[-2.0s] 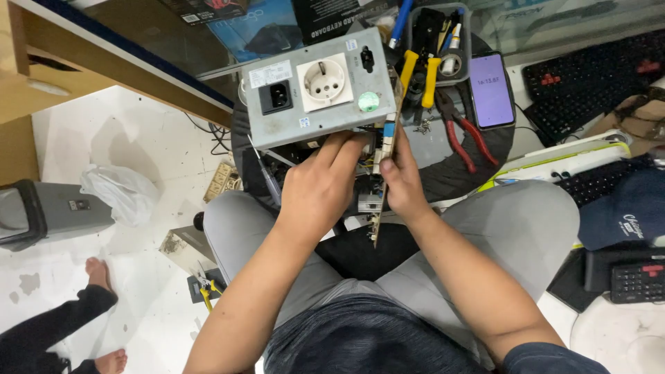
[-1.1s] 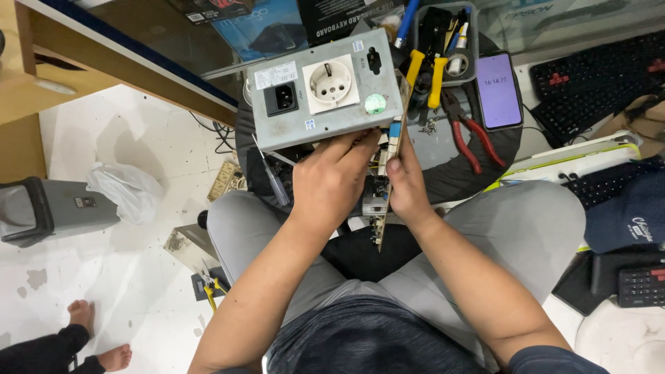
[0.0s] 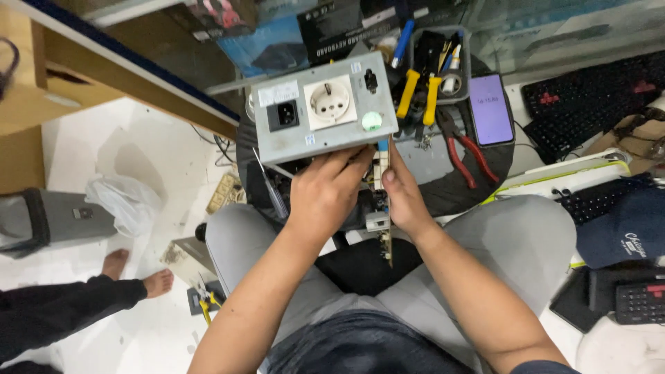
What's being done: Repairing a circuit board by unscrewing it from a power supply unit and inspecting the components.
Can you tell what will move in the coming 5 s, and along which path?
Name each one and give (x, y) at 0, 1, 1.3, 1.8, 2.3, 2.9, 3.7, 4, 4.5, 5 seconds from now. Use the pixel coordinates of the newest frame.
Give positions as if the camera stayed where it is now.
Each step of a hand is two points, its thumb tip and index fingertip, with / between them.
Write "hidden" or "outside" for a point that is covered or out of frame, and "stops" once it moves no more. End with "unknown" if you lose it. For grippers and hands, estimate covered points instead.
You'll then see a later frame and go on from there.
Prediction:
left hand: (361, 160)/(373, 150) (362, 155)/(373, 147) (344, 177)/(356, 170) (342, 165)/(357, 159) (352, 157)/(356, 158) (355, 158)/(362, 157) (361, 163)/(358, 163) (365, 163)/(363, 166) (370, 164)/(370, 168) (363, 176)/(367, 167)
right hand: (383, 169)/(384, 128) (387, 164)/(386, 129) (386, 163)/(385, 130) (389, 162)/(387, 124) (389, 164)/(388, 128) (384, 167)/(384, 129) (383, 171)/(382, 131) (382, 171)/(383, 132) (386, 170)/(386, 132) (402, 156)/(392, 128)

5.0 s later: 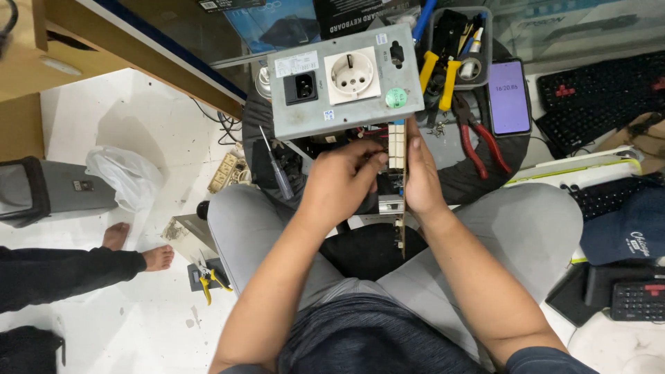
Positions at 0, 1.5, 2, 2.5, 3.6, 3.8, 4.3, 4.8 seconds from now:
grey metal power supply unit: (346, 92) (352, 95) (355, 97) (357, 103) (382, 105) (373, 102) stops
green circuit board: (401, 168) (405, 163) (410, 142) (404, 134) (402, 133) (408, 128) stops
left hand: (379, 157)/(383, 148) (386, 166)/(389, 151) (347, 208)/(353, 177) (325, 216)/(331, 189) (369, 127)/(388, 49) (368, 134)/(390, 37) (366, 135)/(403, 35) (364, 139)/(408, 38)
right hand: (419, 139)/(410, 110) (424, 141)/(410, 113) (390, 160)/(425, 97) (392, 152)/(407, 78) (388, 133)/(398, 97) (384, 133)/(392, 86) (384, 138)/(408, 72) (382, 145)/(406, 81)

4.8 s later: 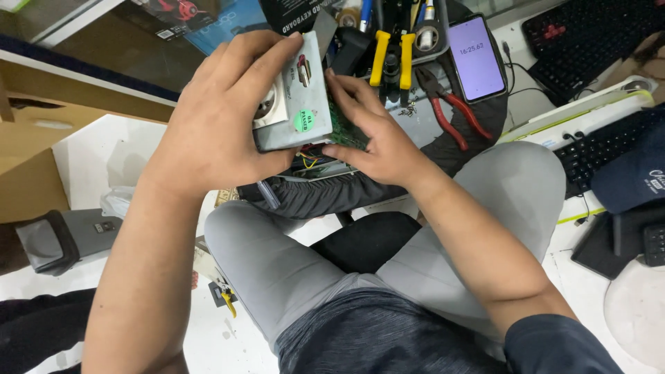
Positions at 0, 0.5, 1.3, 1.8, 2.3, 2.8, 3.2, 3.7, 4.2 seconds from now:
grey metal power supply unit: (291, 112) (292, 113) (271, 118) (273, 131) (351, 88) (235, 199) (247, 225) (345, 201) (338, 176)
green circuit board: (343, 119) (343, 120) (344, 136) (372, 126) (385, 116) (233, 161) (239, 208) (336, 185) (329, 156)
left hand: (289, 150)/(294, 40) (313, 148)/(300, 47) (224, 144)/(188, 59) (292, 163)/(233, 84) unknown
right hand: (324, 147)/(329, 77) (323, 148)/(326, 75) (336, 147)/(339, 79) (392, 103)/(383, 108) (379, 133)/(373, 143) (330, 124)/(342, 123) (325, 133)/(330, 137) (447, 130)/(449, 143) (436, 122)/(441, 145)

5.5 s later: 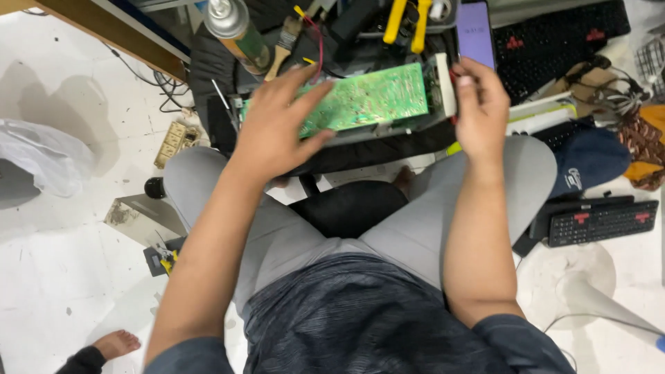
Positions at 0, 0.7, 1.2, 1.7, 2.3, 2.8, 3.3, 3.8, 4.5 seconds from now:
grey metal power supply unit: (353, 125) (370, 123) (372, 125) (361, 125) (358, 120) (346, 117) (347, 118) (334, 124) (334, 124)
green circuit board: (341, 103) (352, 95) (354, 102) (349, 103) (351, 101) (336, 106) (337, 105) (341, 111) (325, 108)
left hand: (330, 136)/(330, 83) (367, 133)/(370, 58) (372, 133)/(382, 71) (380, 133)/(383, 69) (304, 128)/(290, 88) (312, 163)/(310, 121) (288, 169)/(280, 123) (224, 161)/(233, 122) (362, 134)/(380, 108)
right hand: (466, 78)/(463, 62) (453, 97)/(446, 75) (453, 96)/(447, 72) (405, 114)/(404, 93) (405, 115)/(403, 90) (404, 132)/(397, 90) (421, 136)/(397, 92) (423, 136)/(396, 91) (420, 137)/(399, 97)

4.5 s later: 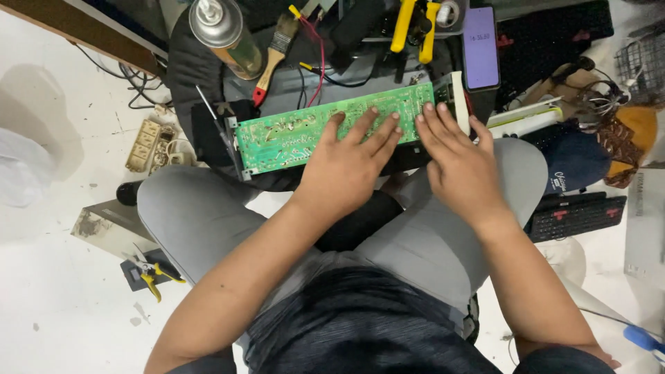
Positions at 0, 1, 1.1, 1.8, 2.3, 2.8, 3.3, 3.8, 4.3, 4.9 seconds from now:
grey metal power supply unit: (348, 148) (348, 148) (348, 148) (346, 177) (342, 181) (356, 163) stops
left hand: (378, 159)/(398, 132) (344, 193)/(360, 169) (321, 220)/(336, 198) (285, 246)/(290, 225) (264, 226)/(248, 200) (269, 179)/(239, 140) (270, 169)/(237, 137) (271, 170)/(238, 138) (270, 169)/(234, 141) (215, 171)/(208, 129)
right hand: (436, 158)/(416, 118) (429, 134)/(415, 111) (421, 124)/(408, 109) (310, 167)/(275, 104) (284, 180)/(258, 109) (284, 180)/(258, 125) (278, 175)/(256, 117) (281, 175)/(256, 119) (275, 175)/(255, 116) (274, 177)/(254, 114)

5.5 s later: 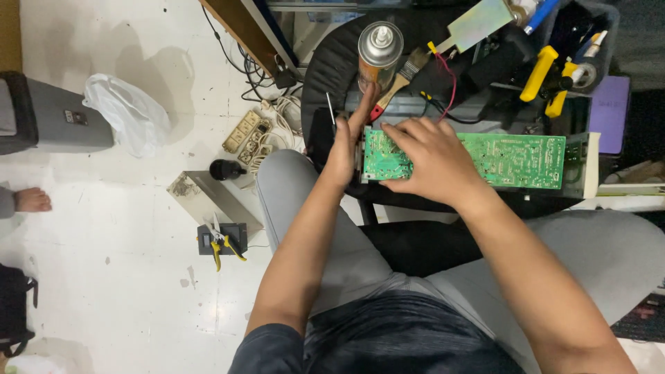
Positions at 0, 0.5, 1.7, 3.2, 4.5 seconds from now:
grey metal power supply unit: (478, 182) (473, 177) (479, 178) (445, 178) (472, 197)
green circuit board: (465, 158) (462, 157) (465, 156) (444, 151) (467, 169)
left hand: (342, 116)/(371, 84) (360, 125)/(376, 127) (355, 129)/(374, 108) (354, 144)/(358, 121) (362, 198)/(360, 164)
right hand: (386, 185)/(383, 128) (389, 186)/(381, 132) (383, 184)/(381, 127) (598, 154)/(560, 140) outside/(652, 165)

